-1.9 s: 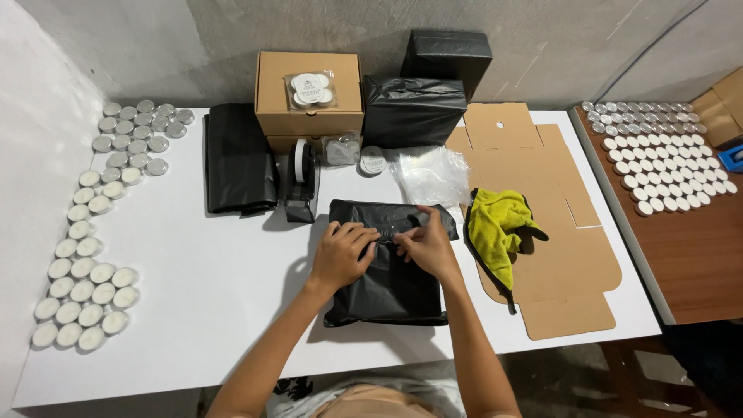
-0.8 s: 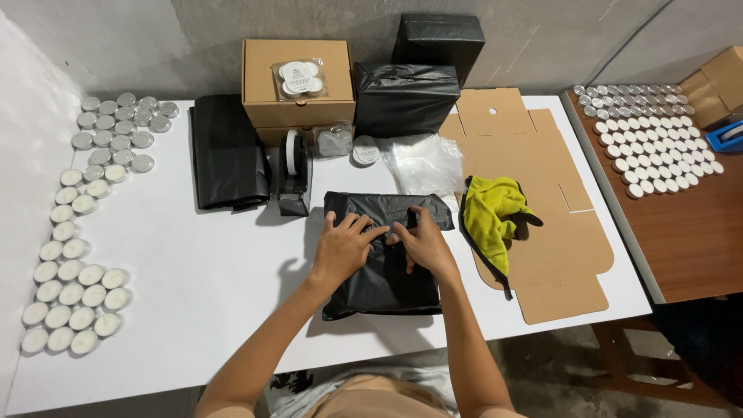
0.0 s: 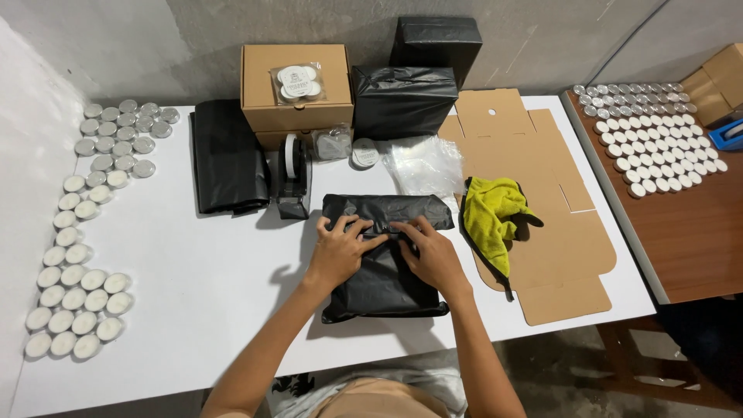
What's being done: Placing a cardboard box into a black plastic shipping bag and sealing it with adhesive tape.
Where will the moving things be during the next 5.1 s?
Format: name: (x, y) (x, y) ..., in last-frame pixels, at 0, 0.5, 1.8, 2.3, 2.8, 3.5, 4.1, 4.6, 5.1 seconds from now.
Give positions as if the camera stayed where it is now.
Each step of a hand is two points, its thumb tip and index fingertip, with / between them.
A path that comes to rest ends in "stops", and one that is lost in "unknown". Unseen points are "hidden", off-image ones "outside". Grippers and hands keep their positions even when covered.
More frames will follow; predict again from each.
box wrapped in black plastic bag: (385, 258) (386, 257) (401, 231) (401, 236) (386, 236) stops
left hand: (359, 237)/(384, 237) (360, 251)/(378, 250) (372, 244)/(359, 227) (351, 231)/(350, 206) (361, 203)/(359, 170) (368, 208)/(372, 172) (367, 211)/(382, 178) (367, 214)/(389, 187) (357, 177)/(348, 159)
right hand: (403, 245)/(393, 226) (411, 249)/(392, 242) (424, 232)/(449, 190) (400, 245)/(424, 194) (385, 206)/(389, 180) (376, 163)/(371, 155) (373, 156)/(367, 143) (377, 145)/(369, 141) (378, 175)/(377, 155)

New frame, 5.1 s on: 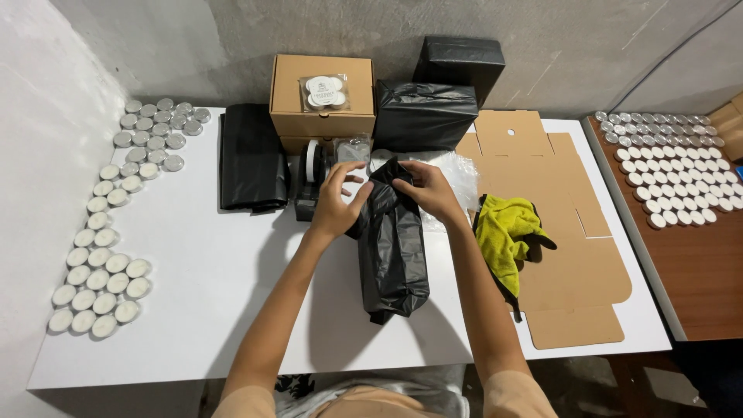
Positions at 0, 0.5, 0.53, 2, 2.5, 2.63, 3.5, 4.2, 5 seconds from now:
left hand: (373, 183)/(366, 166) (390, 164)/(392, 155) (390, 164)/(392, 154) (351, 198)/(384, 193) (292, 191)/(292, 192) (302, 187)/(298, 194) (302, 199)/(298, 203) (309, 210)/(305, 216) (304, 219)/(299, 207)
right hand: (393, 184)/(393, 164) (388, 189)/(393, 164) (387, 189)/(393, 164) (401, 205)/(393, 195) (386, 197)/(387, 190) stops

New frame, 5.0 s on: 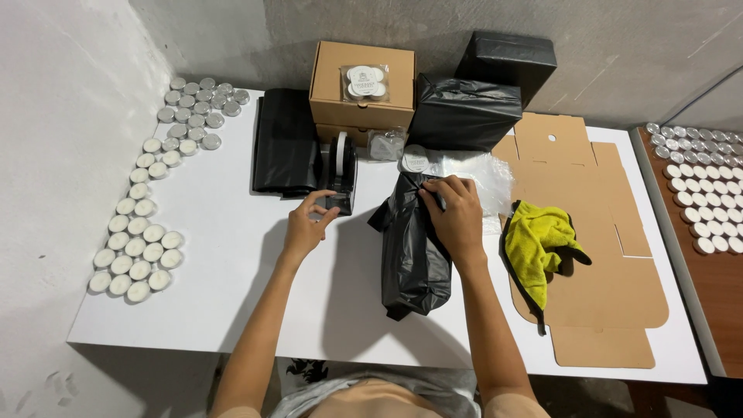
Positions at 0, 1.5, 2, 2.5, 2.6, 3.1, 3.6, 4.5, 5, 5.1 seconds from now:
strip of clear adhesive tape: (338, 201) (334, 212) (334, 207) (419, 180) (424, 181) (427, 183) (427, 187) (432, 183) (428, 186) (427, 186)
left hand: (336, 210)/(332, 197) (336, 225)/(338, 199) (338, 209)/(318, 169) (421, 177)/(407, 142) (424, 176)/(409, 142) (429, 183)/(402, 133) (437, 199)/(409, 130) (419, 196)/(429, 166) (407, 189)/(425, 165) (406, 189)/(425, 165)
right hand: (422, 191)/(424, 188) (422, 191)/(425, 187) (423, 194)/(434, 173) (435, 201)/(438, 170) (430, 203)/(439, 170) (430, 189)/(431, 172) (428, 181)/(429, 179) (444, 189)/(442, 178) (435, 190)/(444, 154) (435, 191)/(444, 155)

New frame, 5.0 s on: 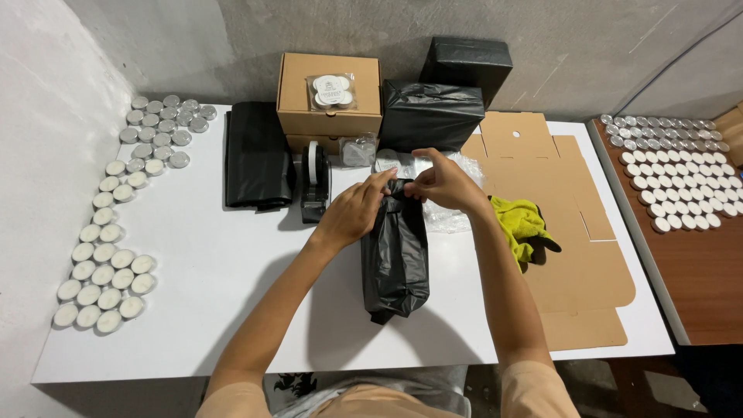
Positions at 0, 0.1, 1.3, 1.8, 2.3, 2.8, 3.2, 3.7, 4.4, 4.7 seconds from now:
box wrapped in black plastic bag: (395, 250) (394, 250) (395, 248) (397, 247) (398, 249) (395, 248) (421, 254) (418, 240) (386, 243) (387, 243)
left hand: (378, 193)/(393, 168) (377, 193)/(394, 168) (368, 193)/(393, 166) (367, 201)/(395, 181) (358, 209)/(391, 191) (367, 238)/(354, 216) (396, 248)/(380, 252) (380, 229)/(370, 209) (389, 230)/(348, 192) (371, 179)/(368, 167)
right hand: (406, 192)/(412, 157) (406, 192)/(412, 157) (406, 212)/(401, 193) (407, 211)/(404, 190) (402, 213)/(399, 192) (377, 237)/(423, 193) (405, 248)/(440, 193) (445, 233)/(440, 208) (406, 240)/(399, 226) (386, 192)/(399, 181)

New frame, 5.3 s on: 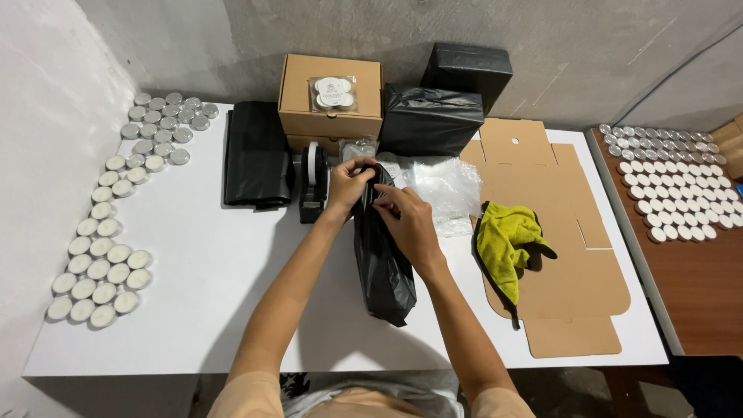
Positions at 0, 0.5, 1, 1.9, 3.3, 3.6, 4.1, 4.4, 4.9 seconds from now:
box wrapped in black plastic bag: (383, 247) (383, 246) (378, 246) (379, 248) (384, 254) (383, 257) (389, 261) stops
left hand: (374, 174)/(377, 162) (375, 166)/(380, 155) (377, 163)/(376, 156) (386, 195)/(362, 176) (383, 213)/(368, 178) (382, 221)/(371, 186) (382, 225)/(382, 204) (374, 226)/(389, 219) (376, 229)/(387, 234)
right hand: (376, 206)/(373, 189) (383, 200)/(385, 190) (372, 219)/(363, 204) (376, 187)/(379, 163) (378, 188)/(377, 181) (377, 187)/(375, 178) (382, 191)/(378, 186) (384, 188)/(380, 185) (387, 196)/(385, 175)

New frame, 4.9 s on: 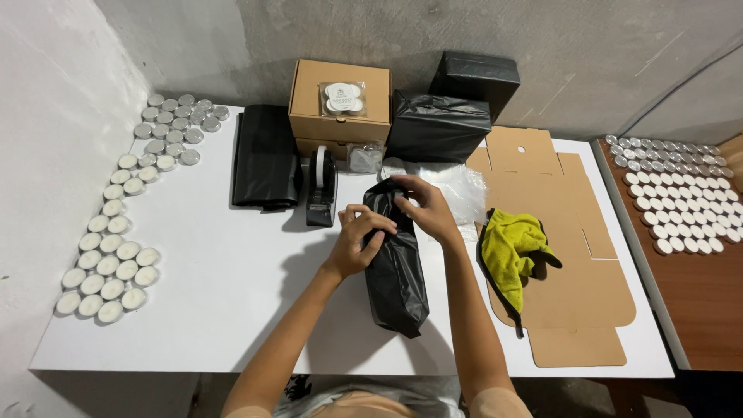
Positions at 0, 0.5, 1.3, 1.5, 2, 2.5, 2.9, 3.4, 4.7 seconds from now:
box wrapped in black plastic bag: (395, 261) (397, 258) (395, 238) stops
left hand: (383, 231)/(394, 236) (381, 226)/(388, 233) (395, 216)/(396, 187) (392, 220)/(396, 200) (387, 221)/(403, 200) (386, 221)/(401, 201) (383, 215)/(372, 203) (315, 190)/(305, 197) (315, 197)/(300, 186)
right hand: (395, 198)/(393, 177) (388, 206)/(387, 191) (401, 177)/(397, 168) (395, 180)/(395, 169) (394, 176)/(393, 165) (403, 193)/(392, 181) (394, 210)/(394, 181) stops

